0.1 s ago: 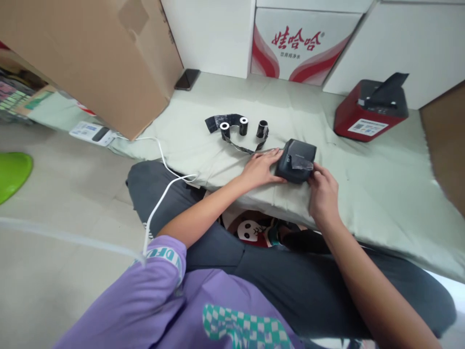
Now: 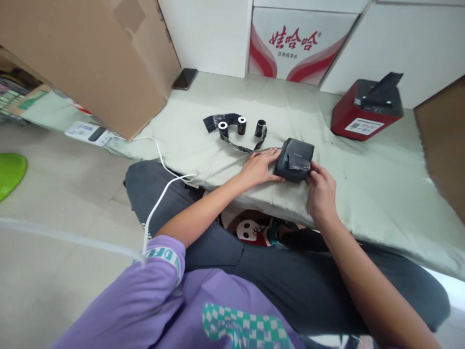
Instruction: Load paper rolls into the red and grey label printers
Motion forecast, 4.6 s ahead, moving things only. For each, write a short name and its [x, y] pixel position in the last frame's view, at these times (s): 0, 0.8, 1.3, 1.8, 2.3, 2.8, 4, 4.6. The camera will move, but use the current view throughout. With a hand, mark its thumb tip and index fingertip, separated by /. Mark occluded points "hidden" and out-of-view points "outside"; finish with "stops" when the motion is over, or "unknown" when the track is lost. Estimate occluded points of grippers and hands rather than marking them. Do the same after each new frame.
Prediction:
white paper roll with black tail: hidden hidden hidden hidden hidden hidden [302, 145] [304, 92]
right hand: [310, 171]/[307, 162] [309, 176]/[305, 164] [311, 174]/[306, 163] [314, 172]/[308, 162] [314, 163]/[309, 150] [314, 163]/[318, 148] [303, 149]/[308, 143] [301, 85]/[303, 93]

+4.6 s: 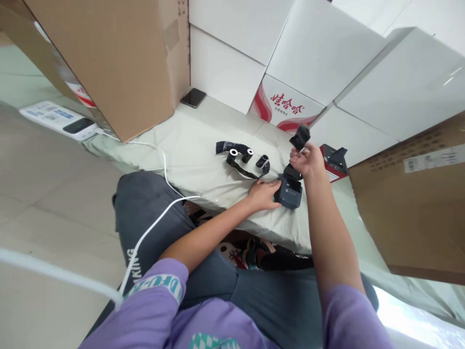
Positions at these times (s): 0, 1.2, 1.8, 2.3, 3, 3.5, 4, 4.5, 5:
grey label printer: [290, 190] [285, 188] [292, 179] [289, 194] [291, 189] stops
black paper roll with white end: [232, 156] [232, 156] [233, 156] [290, 167] [296, 188] [296, 188] hidden hidden hidden
white paper roll with black tail: [302, 147] [269, 151] stops
left hand: [281, 205]/[283, 183] [281, 205]/[283, 184] [282, 203]/[280, 191] [281, 203]/[281, 187] [283, 201]/[289, 184] [284, 201]/[288, 205] [282, 204]/[291, 180] [281, 203]/[293, 179] [278, 200]/[296, 180]
right hand: [298, 141]/[299, 146] [264, 152]/[268, 153] [238, 157]/[228, 154] [289, 169]/[289, 161] [294, 178]/[294, 170] [307, 179]/[308, 176] [297, 185]/[297, 173] [297, 195]/[295, 183] [277, 198]/[308, 182]

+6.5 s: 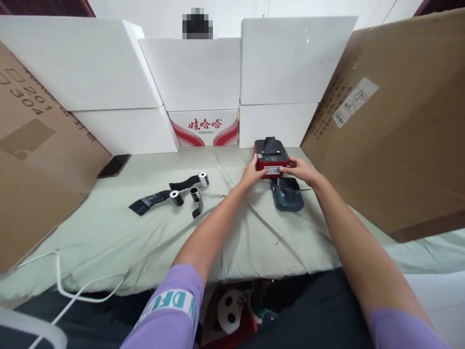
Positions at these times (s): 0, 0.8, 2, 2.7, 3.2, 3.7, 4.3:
red label printer: [271, 158] [238, 183] [236, 191] [237, 191] [237, 190] [236, 191] hidden
black paper roll with white end: hidden hidden [234, 173] [237, 180] [238, 174] [226, 174] [168, 206]
left hand: [271, 170]/[260, 151] [234, 200]/[223, 178] [219, 187]/[224, 181] [231, 176]/[229, 162] [233, 180]/[238, 178] [223, 179]/[228, 172] [175, 211]/[175, 197]
right hand: [277, 169]/[276, 162] [251, 195]/[244, 184] [244, 197]/[244, 179] [257, 190]/[251, 181] stops

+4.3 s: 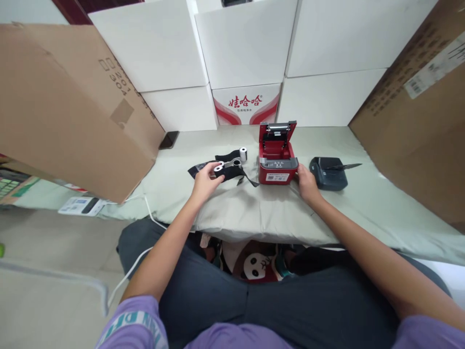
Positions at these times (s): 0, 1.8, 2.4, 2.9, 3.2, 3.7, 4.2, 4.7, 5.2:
red label printer: hidden [276, 164] [276, 163] [276, 165] [276, 162] [276, 163] [281, 160] [324, 122] [316, 136]
black paper roll with white end: [219, 172] hidden hidden [223, 184] stops
left hand: [224, 177]/[222, 165] [275, 147]/[272, 145] [279, 149]/[277, 152] [270, 172]/[278, 170] [275, 170]/[283, 164] [274, 176]/[281, 161] [273, 175]/[276, 153] [313, 139]/[319, 119] [305, 149]/[309, 126]

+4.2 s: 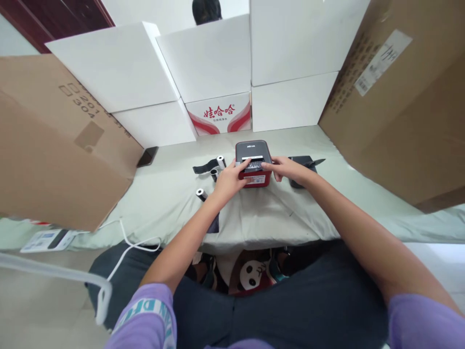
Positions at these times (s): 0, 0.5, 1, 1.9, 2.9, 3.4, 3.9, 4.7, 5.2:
grey label printer: [302, 170] [302, 170] [302, 170] [254, 185] [254, 186] [255, 186] [256, 186] stops
red label printer: [254, 164] [289, 124] [285, 137] stops
black paper roll with white end: hidden hidden hidden hidden hidden hidden hidden [258, 177] [290, 146]
left hand: [249, 179]/[250, 158] [283, 141]/[285, 121] [278, 150]/[279, 128] [250, 203]/[248, 181] [261, 204]/[243, 177] [258, 201]/[244, 179] [260, 202]/[246, 179] stops
right hand: [257, 167]/[261, 169] [302, 111]/[297, 124] [304, 128]/[301, 135] [266, 174]/[261, 172] [264, 178]/[261, 171] [265, 179]/[269, 167] [270, 179]/[266, 174] [258, 180]/[259, 174] [286, 147]/[289, 140]

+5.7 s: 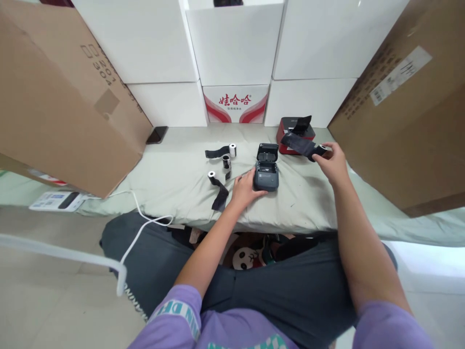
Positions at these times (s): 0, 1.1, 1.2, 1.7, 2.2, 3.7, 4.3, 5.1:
black paper roll with white end: [322, 151] [227, 136] [215, 141] [208, 163] stops
white paper roll with black tail: [232, 150] [232, 150] [234, 149] [244, 143] [256, 135] [265, 166] hidden hidden
left hand: [266, 191]/[258, 166] [267, 192]/[257, 170] [264, 190]/[259, 176] [264, 191]/[259, 175] [267, 191]/[257, 168] [267, 189]/[257, 166] [266, 189]/[259, 165] [261, 189]/[266, 178]
right hand: [311, 156]/[319, 147] [224, 140]/[221, 132] [213, 144]/[209, 139] [216, 142]/[215, 140] [250, 136]/[254, 121] [271, 164]/[274, 145] [269, 165]/[270, 156] [263, 187]/[267, 170]

